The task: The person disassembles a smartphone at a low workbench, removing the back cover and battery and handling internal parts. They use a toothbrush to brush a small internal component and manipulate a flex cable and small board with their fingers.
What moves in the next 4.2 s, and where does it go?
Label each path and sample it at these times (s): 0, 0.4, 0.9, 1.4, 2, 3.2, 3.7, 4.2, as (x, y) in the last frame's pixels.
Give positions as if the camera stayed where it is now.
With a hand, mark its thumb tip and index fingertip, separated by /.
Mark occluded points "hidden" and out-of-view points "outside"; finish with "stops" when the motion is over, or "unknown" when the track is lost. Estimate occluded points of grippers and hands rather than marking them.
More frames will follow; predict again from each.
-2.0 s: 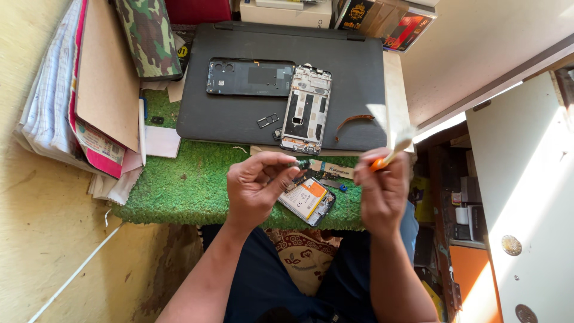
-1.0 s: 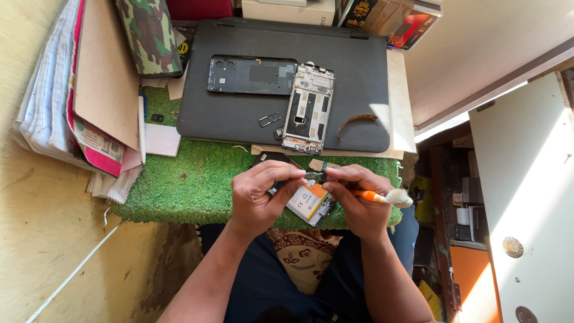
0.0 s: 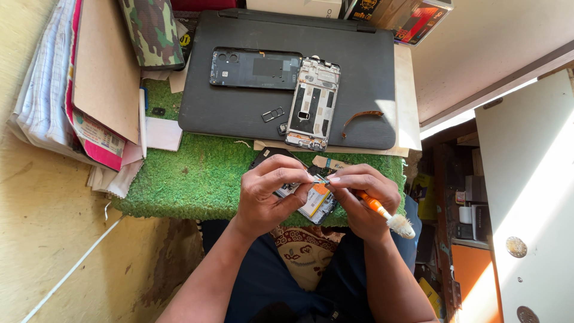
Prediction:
orange and white toothbrush: (373, 205) (370, 206) (359, 206) (363, 202) (377, 196) (382, 203) (381, 210) (381, 209)
small green circuit board: (321, 180) (320, 183) (312, 187) (314, 182) (324, 174) (326, 179) (325, 182) (333, 170)
left hand: (310, 187)/(310, 177) (309, 190)/(309, 180) (298, 191)/(300, 187) (300, 181)/(301, 176) (303, 179)/(304, 172) (307, 186)/(306, 177) (310, 181)/(309, 172) (300, 167)/(298, 163)
right hand: (330, 185)/(334, 180) (330, 185)/(334, 180) (323, 188)/(327, 184) (326, 188)/(331, 180) (336, 180)/(343, 172) (337, 182)/(344, 179) (335, 186)/(342, 184) (340, 177)/(348, 178)

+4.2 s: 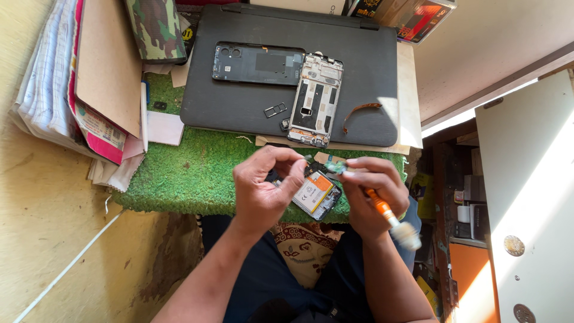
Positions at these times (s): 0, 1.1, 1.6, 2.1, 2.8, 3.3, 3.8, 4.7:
orange and white toothbrush: (381, 206) (379, 202) (342, 171) (336, 172) (356, 115) (346, 136) (349, 139) hidden
small green circuit board: (335, 167) (326, 175) (302, 154) (297, 154) (296, 143) (312, 154) (315, 155) (318, 167)
left hand: (301, 164)/(300, 160) (316, 179)/(319, 165) (294, 162)/(293, 153) (292, 158)/(289, 151) (289, 151)/(284, 143) (298, 161)/(299, 151) (301, 162)/(302, 152) (309, 169)/(311, 161)
right hand: (341, 174)/(349, 175) (336, 177)/(340, 173) (341, 171)/(343, 148) (339, 170)/(343, 154) (365, 130)/(362, 117) (352, 162)/(352, 146) (353, 159)/(348, 153) (327, 170)/(332, 164)

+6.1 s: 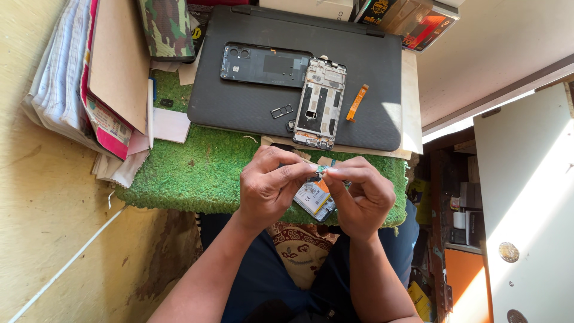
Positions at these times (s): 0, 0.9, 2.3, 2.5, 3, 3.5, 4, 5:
small green circuit board: (321, 170) (324, 171) (325, 170) (325, 170) (321, 171) (314, 155) (310, 151) (317, 157)
metal SIM ejector pin: hidden hidden hidden hidden hidden (385, 136) (367, 122) (367, 122)
left hand: (310, 172)/(313, 164) (313, 174)/(314, 165) (309, 175)/(316, 167) (310, 175)/(316, 166) (311, 176)/(319, 167) (303, 162)/(301, 153) (298, 160)/(295, 150) (306, 164)/(304, 154)
right hand: (326, 176)/(332, 170) (330, 176)/(337, 170) (336, 173)/(339, 168) (340, 178)/(351, 175) (329, 179)/(339, 175) (383, 139)/(391, 138) (364, 157)/(367, 152) (371, 176)/(369, 162)

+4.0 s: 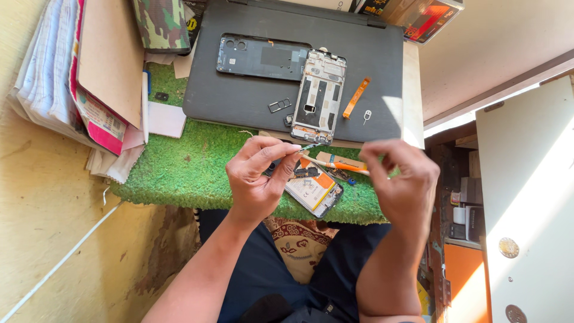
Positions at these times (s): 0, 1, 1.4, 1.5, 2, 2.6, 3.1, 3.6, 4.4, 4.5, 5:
small green circuit board: (309, 146) (316, 152) (322, 167) stops
thin metal blade tool: hidden (361, 165) (329, 162) (328, 166) hidden hidden hidden hidden hidden hidden hidden
left hand: (297, 155)/(294, 145) (304, 159)/(303, 149) (307, 166)/(310, 159) stops
right hand: (364, 152)/(367, 147) (371, 171)/(369, 157) (336, 168)/(340, 161) (333, 169)/(338, 164) (329, 168)/(334, 164) (324, 176)/(329, 172) (327, 175)/(331, 170) stops

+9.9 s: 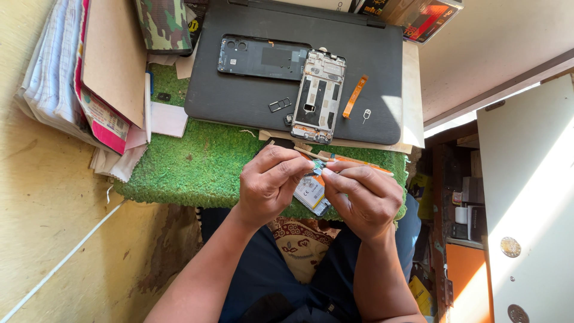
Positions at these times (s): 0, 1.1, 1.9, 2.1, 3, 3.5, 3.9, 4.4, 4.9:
small green circuit board: (317, 166) (319, 169) (322, 160) (327, 166) (327, 177) (328, 177) (324, 179) (329, 183) (331, 180)
thin metal blade tool: hidden hidden (352, 155) (347, 156) (319, 166) stops
left hand: (309, 166)/(310, 161) (307, 168)/(310, 162) (310, 165)/(311, 156) (310, 170)/(314, 160) (316, 179)/(319, 169) (318, 180)/(319, 170) (318, 183)/(321, 169) (320, 186)/(323, 175) (320, 184)/(324, 175)
right hand: (324, 172)/(327, 172) (329, 174)/(331, 170) (363, 156)/(363, 148) (359, 152)/(362, 142) (336, 182)/(341, 169) (337, 180)/(341, 169) (336, 180)/(339, 172) (334, 182)/(339, 175) (337, 185)/(341, 169)

